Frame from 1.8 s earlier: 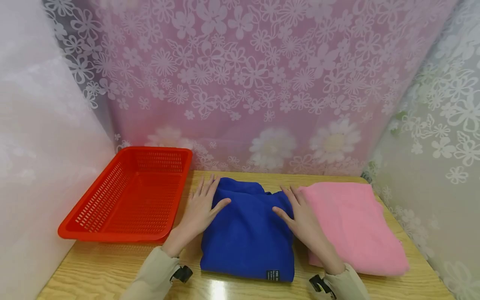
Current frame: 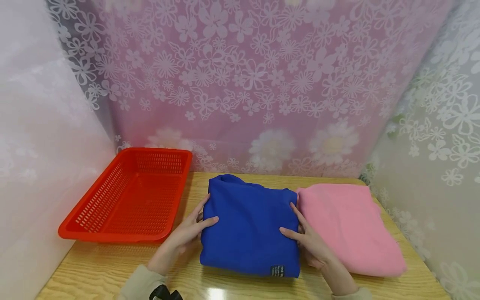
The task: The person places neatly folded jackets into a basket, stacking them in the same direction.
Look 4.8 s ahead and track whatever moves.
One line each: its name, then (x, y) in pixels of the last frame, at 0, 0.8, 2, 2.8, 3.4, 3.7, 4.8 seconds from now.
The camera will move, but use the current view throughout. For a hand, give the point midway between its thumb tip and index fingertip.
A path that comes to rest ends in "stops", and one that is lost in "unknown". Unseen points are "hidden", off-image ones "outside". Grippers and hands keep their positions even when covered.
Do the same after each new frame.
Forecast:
folded blue jacket: (251, 227) (248, 207) (137, 183) (131, 195) (141, 197) (144, 198) (138, 199)
left hand: (219, 205) (213, 186) (106, 164) (108, 179) (120, 182) (122, 188) (172, 189)
right hand: (290, 213) (292, 194) (189, 173) (172, 191) (181, 198) (183, 197) (202, 195)

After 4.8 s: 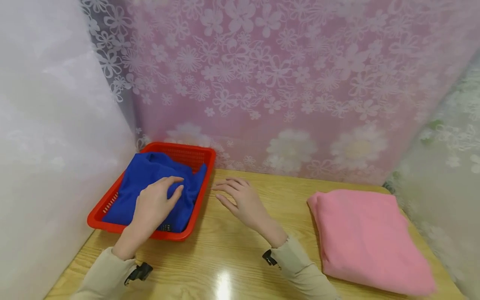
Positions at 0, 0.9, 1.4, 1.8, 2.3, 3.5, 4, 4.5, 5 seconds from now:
folded pink jacket: (368, 239) (368, 239) (369, 236) (366, 236) (354, 235) (321, 231) (309, 229) (300, 225) (291, 223)
left hand: (189, 185) (287, 198) (332, 212) (342, 222) (332, 220) (299, 215) (287, 214) (279, 211) (270, 208)
right hand: (219, 193) (353, 211) (393, 223) (391, 227) (379, 225) (346, 220) (334, 219) (324, 216) (315, 214)

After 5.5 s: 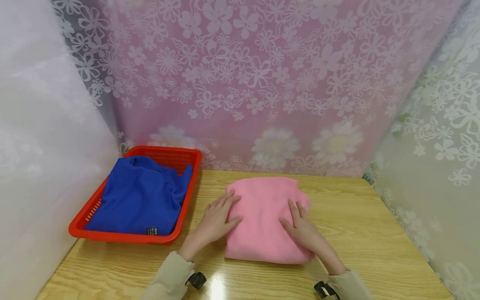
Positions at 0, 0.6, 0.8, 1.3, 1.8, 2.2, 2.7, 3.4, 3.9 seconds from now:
folded pink jacket: (266, 219) (257, 218) (255, 218) (255, 218) (256, 218) (253, 219) (255, 217) (254, 204) (227, 183)
left hand: (246, 206) (236, 205) (235, 205) (226, 203) (228, 207) (227, 207) (229, 206) (226, 191) (196, 170)
right hand: (290, 209) (280, 209) (278, 209) (294, 209) (295, 213) (293, 212) (293, 208) (294, 194) (268, 173)

